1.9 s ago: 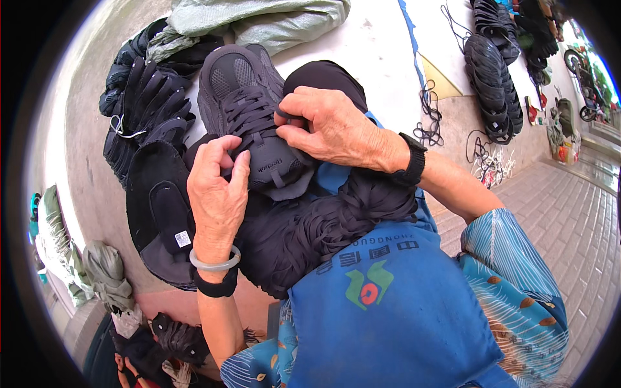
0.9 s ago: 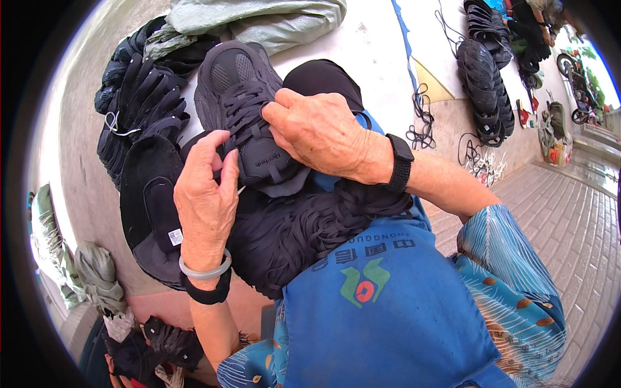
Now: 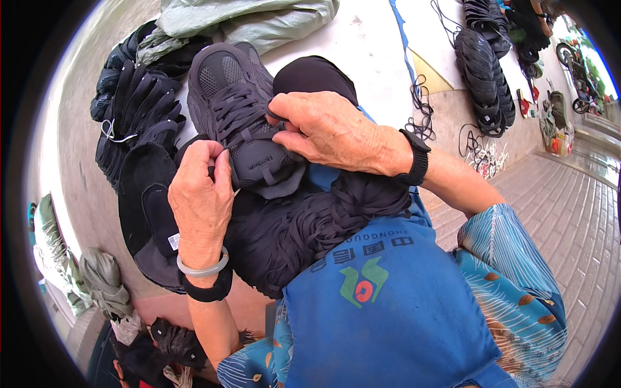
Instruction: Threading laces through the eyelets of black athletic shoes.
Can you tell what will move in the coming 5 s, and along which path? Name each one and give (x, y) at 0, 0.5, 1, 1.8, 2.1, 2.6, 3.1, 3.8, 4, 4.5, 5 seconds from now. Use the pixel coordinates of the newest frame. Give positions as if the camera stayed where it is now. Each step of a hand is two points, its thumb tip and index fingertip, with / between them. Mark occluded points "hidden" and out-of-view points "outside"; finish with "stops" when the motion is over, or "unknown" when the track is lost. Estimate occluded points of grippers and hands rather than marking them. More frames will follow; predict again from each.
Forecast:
dark gray athletic shoe upper: (241, 116) (243, 119) (240, 118) (238, 115) (238, 115) (242, 108) (253, 116) (242, 115) (241, 117) (233, 120) (242, 122)
dark gray flat shoelace: (243, 122) (249, 129) (243, 124) (242, 121) (242, 121) (250, 111) (260, 126) (243, 122) (243, 123) (233, 138) (248, 131)
left hand: (222, 154)/(217, 151) (212, 172)/(208, 169) (226, 138)/(219, 138) (230, 143)/(227, 135) (235, 137)/(232, 128) (251, 133)/(249, 119) (236, 129)/(234, 127) (233, 150)/(229, 142) (233, 150)/(227, 142) (175, 182)/(172, 182) (217, 155)/(213, 148)
right hand: (282, 144)/(281, 118) (307, 127)/(313, 118) (278, 139)/(281, 126) (264, 129)/(261, 121) (267, 131)/(263, 123) (266, 122)/(261, 123) (291, 88)/(299, 83) (259, 126)/(258, 120) (262, 125)/(265, 125) (255, 139)/(257, 126) (308, 131)/(306, 121)

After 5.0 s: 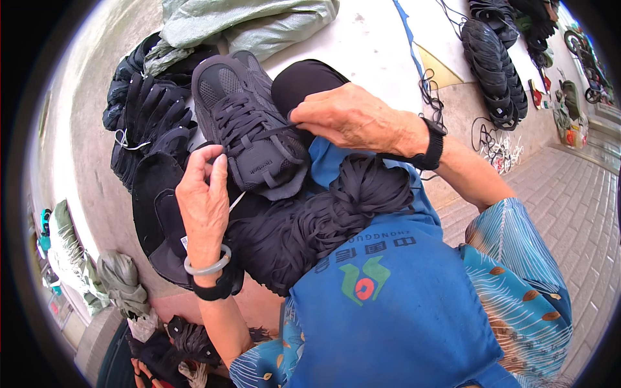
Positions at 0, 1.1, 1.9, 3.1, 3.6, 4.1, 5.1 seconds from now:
left hand: (223, 158)/(220, 151) (218, 170)/(220, 166) (218, 162)/(214, 156) (222, 164)/(216, 160) (223, 165)/(216, 162) (232, 173)/(220, 159) (233, 171)/(233, 157)
right hand: (307, 132)/(305, 122) (397, 41)/(392, 89) (358, 92)/(350, 91) (362, 147)/(361, 136) (370, 85)/(366, 80) (306, 134)/(315, 129) (283, 119)/(282, 113)

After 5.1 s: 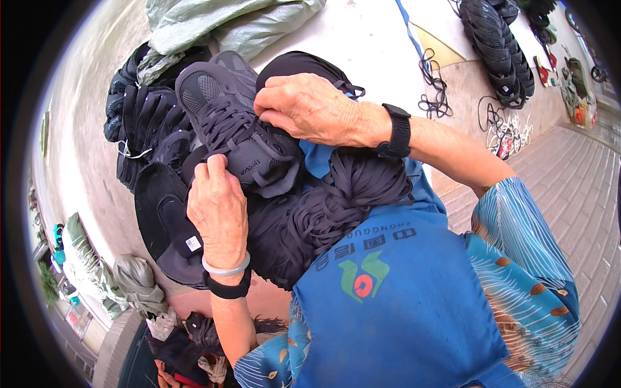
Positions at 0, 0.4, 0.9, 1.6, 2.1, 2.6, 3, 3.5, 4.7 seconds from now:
dark gray athletic shoe upper: (233, 128) (232, 131) (231, 127) (229, 126) (230, 126) (228, 127) (224, 133) (221, 128) (213, 156)
dark gray flat shoelace: (237, 134) (234, 136) (234, 135) (234, 134) (235, 133) (232, 132) (226, 134) (224, 129) (219, 159)
left hand: (225, 176)/(222, 163) (221, 171)/(218, 158) (230, 174)/(215, 171) (208, 172)/(209, 174) (212, 163)/(213, 162) (214, 155)/(211, 153) (212, 164)/(207, 160) (224, 167)/(212, 152) (305, 216)/(324, 227)
right hand: (265, 120)/(264, 113) (264, 121)/(269, 115) (263, 121)/(266, 114) (262, 120)/(268, 112) (275, 145)/(273, 118) (278, 145)/(267, 133) (263, 144)/(258, 136) (238, 162)/(237, 150) (322, 238)/(329, 247)

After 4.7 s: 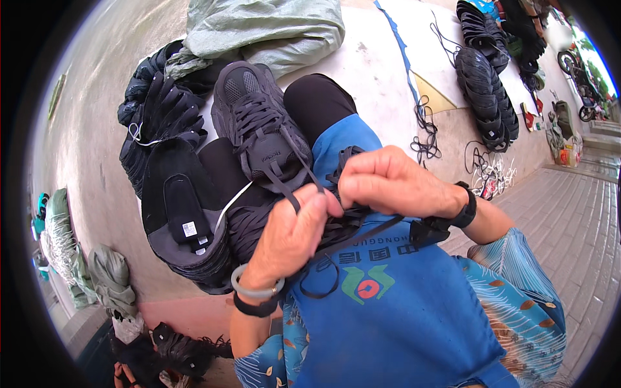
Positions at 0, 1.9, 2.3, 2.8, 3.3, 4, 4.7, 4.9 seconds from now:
dark gray flat shoelace: (262, 128) (262, 132) (257, 133) (251, 136) (253, 135) (255, 132) (259, 132) (260, 131)
left hand: (321, 195)/(333, 213) (231, 150)/(229, 154) (239, 157)/(234, 146) (230, 157)/(227, 160) (230, 167)/(229, 159) (250, 183)/(266, 184) (262, 169)/(274, 152) (263, 169)/(277, 153)
right hand: (342, 201)/(342, 218) (314, 184)/(320, 180) (313, 179)/(325, 172) (307, 174)/(319, 168) (299, 169)/(321, 166) (300, 173)/(320, 152) (300, 162)/(323, 154) (307, 161)/(328, 156)

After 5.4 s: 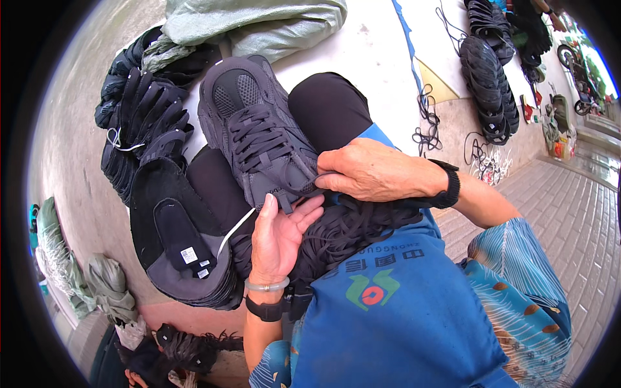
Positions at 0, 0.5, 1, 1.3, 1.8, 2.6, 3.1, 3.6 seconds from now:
dark gray athletic shoe upper: (260, 134) (263, 139) (279, 123) (287, 139) (288, 125) (263, 146) (267, 140) (268, 140)
dark gray flat shoelace: (263, 145) (267, 151) (279, 130) hidden hidden (263, 153) (267, 149) (266, 147)
left hand: (266, 194)/(294, 179) (260, 214)/(299, 204) (274, 215)/(249, 182) (265, 198)/(271, 188) (332, 211)/(339, 222) (113, 327)/(117, 328) (188, 220)/(183, 194) (220, 202)/(222, 197)
right hand: (327, 185)/(338, 182) (321, 300)/(330, 281) (308, 310)/(309, 292) (307, 277)/(308, 260) (268, 178)/(272, 200) (368, 85)/(355, 91) (341, 130)/(331, 117) (329, 114)/(329, 107)

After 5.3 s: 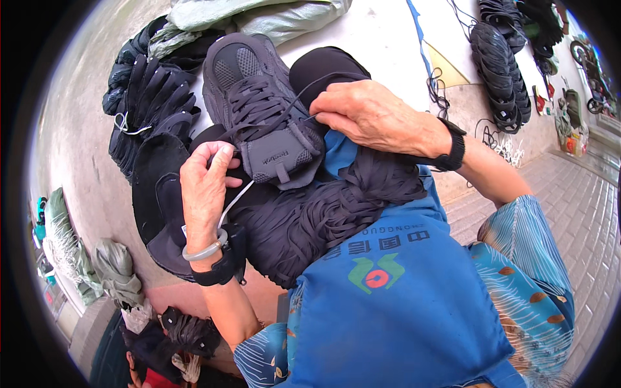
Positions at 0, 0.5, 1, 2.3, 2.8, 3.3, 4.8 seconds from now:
dark gray athletic shoe upper: (260, 109) (260, 110) (258, 110) (256, 108) (259, 110) (253, 120) (244, 110)
dark gray flat shoelace: (262, 116) (260, 115) (260, 115) (258, 110) (259, 116) (255, 127) (247, 128)
left hand: (229, 144)/(234, 150) (232, 151)/(225, 149) (242, 163)/(228, 150) (242, 146)/(243, 136) (245, 166)/(240, 161) (393, 252)/(387, 240) (289, 190)/(303, 200)
right hand: (324, 122)/(323, 113) (310, 120)/(315, 115) (301, 127)/(312, 104) (300, 137)/(295, 127) (315, 275)/(315, 262) (342, 183)/(339, 192) (261, 121)/(255, 107)

